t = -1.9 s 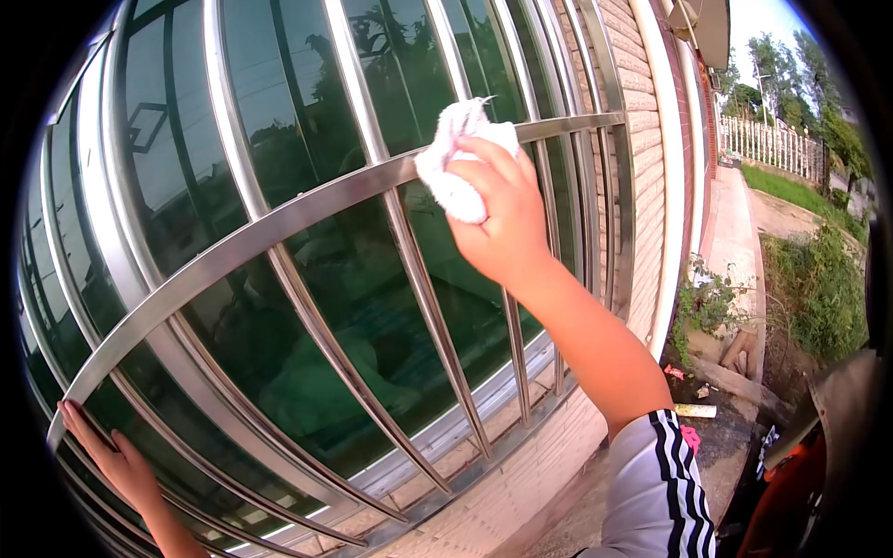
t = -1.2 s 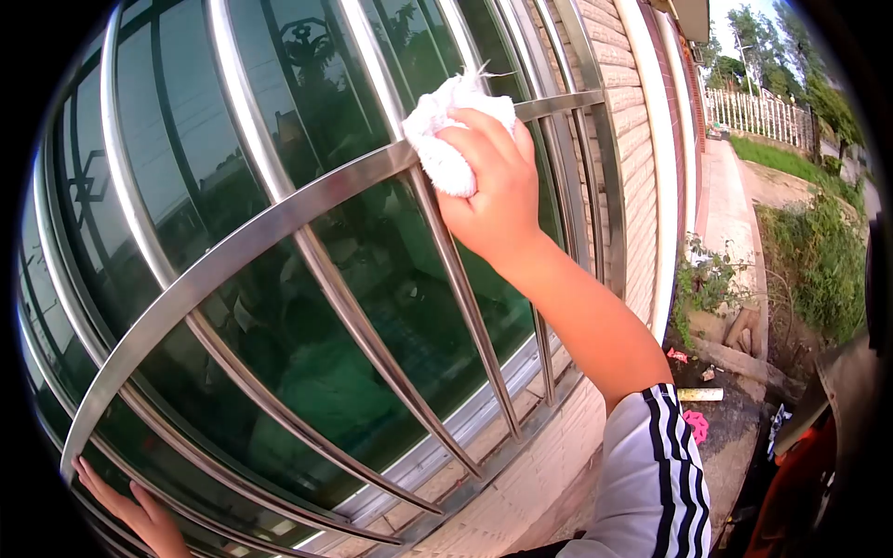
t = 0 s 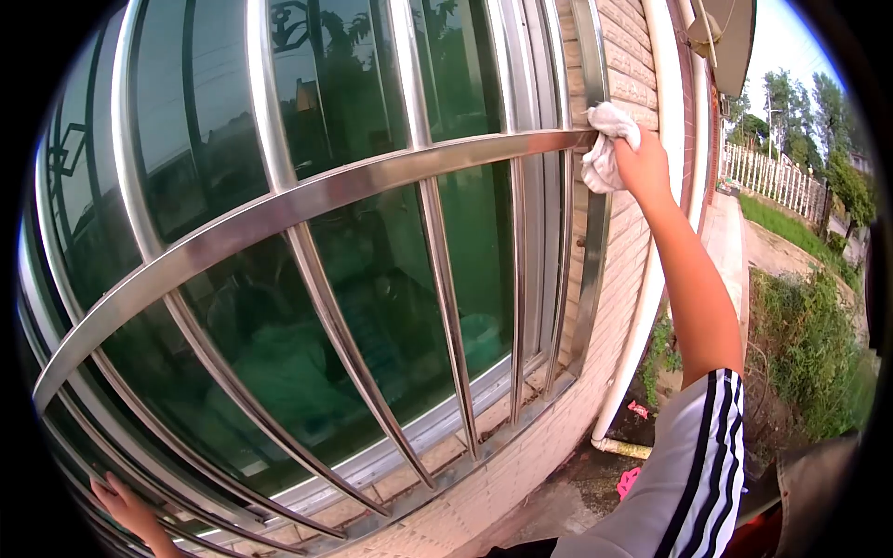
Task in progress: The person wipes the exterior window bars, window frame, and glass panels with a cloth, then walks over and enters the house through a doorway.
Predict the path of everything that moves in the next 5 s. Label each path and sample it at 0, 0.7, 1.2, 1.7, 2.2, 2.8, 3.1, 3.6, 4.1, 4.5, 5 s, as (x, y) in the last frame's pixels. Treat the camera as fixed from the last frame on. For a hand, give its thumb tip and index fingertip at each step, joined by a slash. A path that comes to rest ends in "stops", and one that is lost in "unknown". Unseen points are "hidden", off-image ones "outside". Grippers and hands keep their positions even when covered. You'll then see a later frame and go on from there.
white cleaning cloth: (607, 145) (604, 243) (583, 259) (532, 205) (519, 224) (529, 382) (352, 319) (311, 324) (401, 439) (428, 350) (321, 335)
left hand: (109, 474)/(96, 475) (112, 483)/(108, 480) (110, 479)/(99, 476) (113, 480)/(99, 473) (119, 485)/(103, 471) (130, 490)/(106, 469) (129, 493)/(103, 469) (130, 492)/(104, 472) (133, 494)/(107, 474) (132, 492)/(106, 470) (134, 486)/(105, 468)
right hand: (620, 135)/(618, 125) (572, 260)/(570, 250) (583, 251)/(579, 232) (579, 174)/(547, 158) (493, 167)/(498, 174) (516, 340)/(526, 341) (333, 247)/(340, 249) (318, 232)/(277, 209) (375, 423)/(385, 402) (469, 316)/(461, 289) (279, 274)/(298, 271)

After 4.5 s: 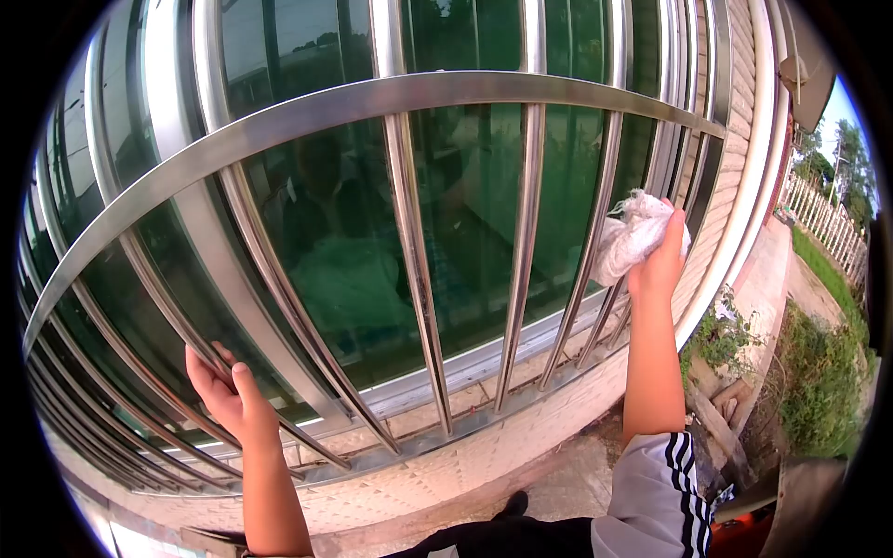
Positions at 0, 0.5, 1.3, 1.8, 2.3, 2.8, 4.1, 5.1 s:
white cleaning cloth: (632, 234) (594, 194) (575, 460) (508, 514) (565, 508) (580, 514) outside (301, 530)
left hand: (233, 367)/(193, 340) (239, 359)/(193, 336) (285, 410)/(237, 389) (486, 505)/(458, 475) (552, 518)/(547, 483) (573, 515)/(576, 505) outside (285, 555)/outside
right hand: (677, 212)/(661, 198) (583, 139)/(581, 145) (564, 458)/(567, 455) (519, 506)/(491, 487) (580, 511)/(558, 487) (585, 517)/(567, 494) outside (305, 533)/(292, 520)

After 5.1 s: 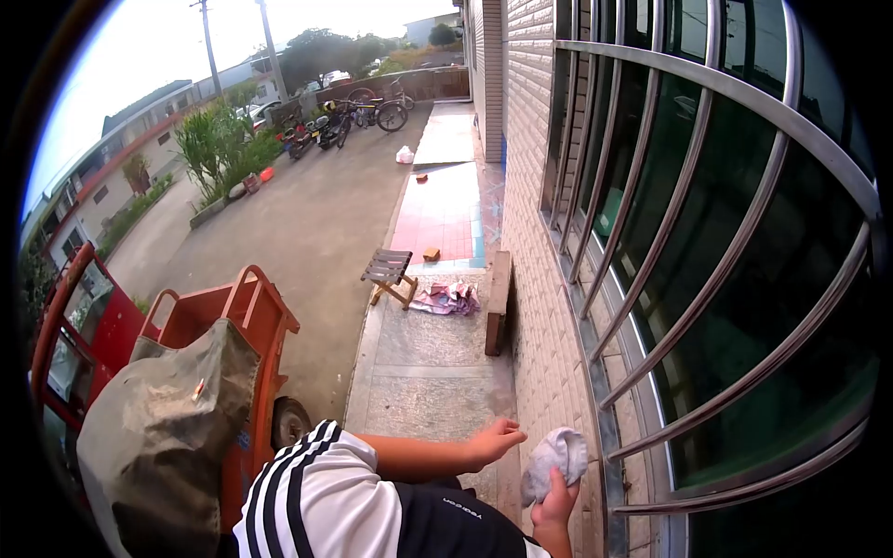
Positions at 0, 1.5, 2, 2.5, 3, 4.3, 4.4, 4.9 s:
white cleaning cloth: (554, 463) (589, 103) (554, 84) (576, 39) (672, 61) hidden hidden hidden
left hand: (523, 434)/(511, 424) (589, 93)/(585, 92) (536, 71)/(544, 68) (576, 33)/(584, 31) (689, 92)/(685, 50) unknown
right hand: (551, 470)/(564, 451) (697, 316)/(698, 318) (697, 317)/(697, 320) (693, 319)/(694, 320) (675, 316)/(689, 320) (664, 552)/(701, 542) (678, 535)/(717, 522) (685, 399)/(733, 430)

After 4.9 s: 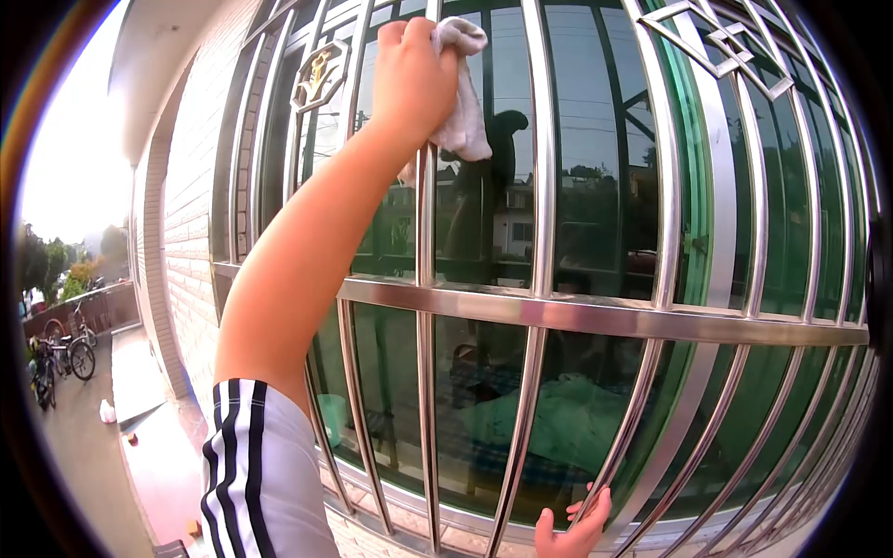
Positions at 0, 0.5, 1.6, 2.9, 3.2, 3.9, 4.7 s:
white cleaning cloth: (458, 91) (447, 177) (306, 222) hidden hidden (254, 215) (257, 147)
left hand: (453, 47)/(434, 29) (436, 152)/(428, 117) (298, 195)/(271, 186) unknown
right hand: (548, 513)/(604, 489) (559, 511)/(607, 489) (570, 506)/(611, 486) unknown

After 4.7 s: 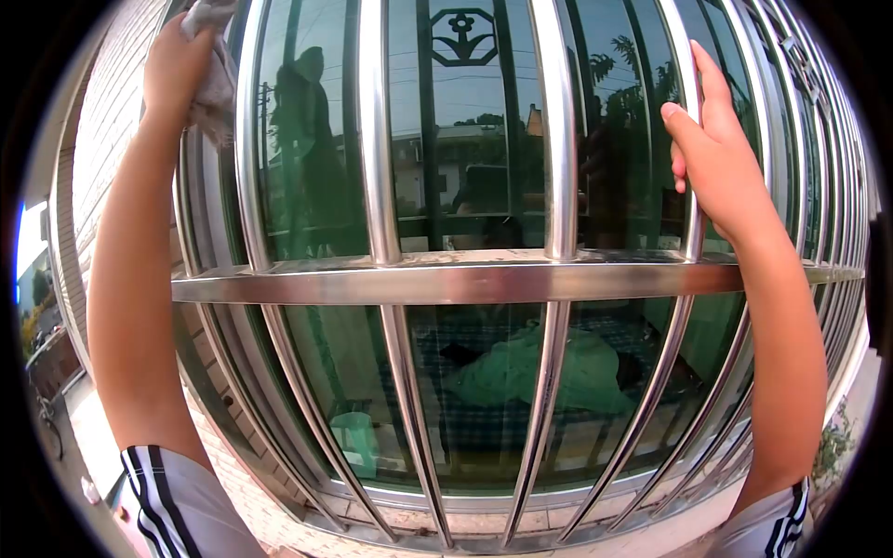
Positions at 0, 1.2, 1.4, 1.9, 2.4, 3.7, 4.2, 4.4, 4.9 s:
white cleaning cloth: (212, 70) outside (731, 554) (700, 549) (673, 541) (789, 117) (855, 274) (811, 247) (813, 221)
left hand: (209, 28)/(193, 13) (735, 535)/(741, 534) (743, 516)/(758, 521) (704, 538)/(706, 517) (678, 535)/(689, 503) (673, 462)/(669, 456) stops

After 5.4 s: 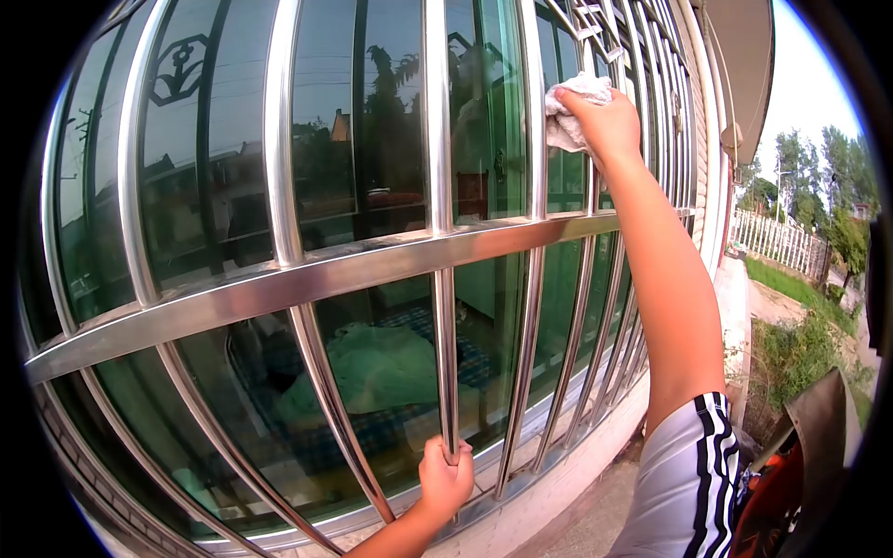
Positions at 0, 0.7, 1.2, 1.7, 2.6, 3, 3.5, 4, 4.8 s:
white cleaning cloth: (573, 112) (626, 158) outside (630, 48) (601, 135) (605, 109) (666, 186) (638, 189) (666, 202)
left hand: (462, 448)/(454, 444) (461, 447)/(450, 444) (450, 446)/(441, 446) (439, 448)/(429, 443) (439, 449)/(429, 444) (432, 452)/(425, 446) (496, 473)/(475, 460) (519, 429)/(491, 415) (527, 427)/(497, 415)
right hand: (561, 95)/(578, 92) (635, 129)/(631, 124) outside (632, 44)/(644, 42) (605, 109)/(600, 111) (610, 90)/(596, 92) (676, 174)/(674, 170) (636, 163)/(637, 161) (673, 188)/(668, 180)

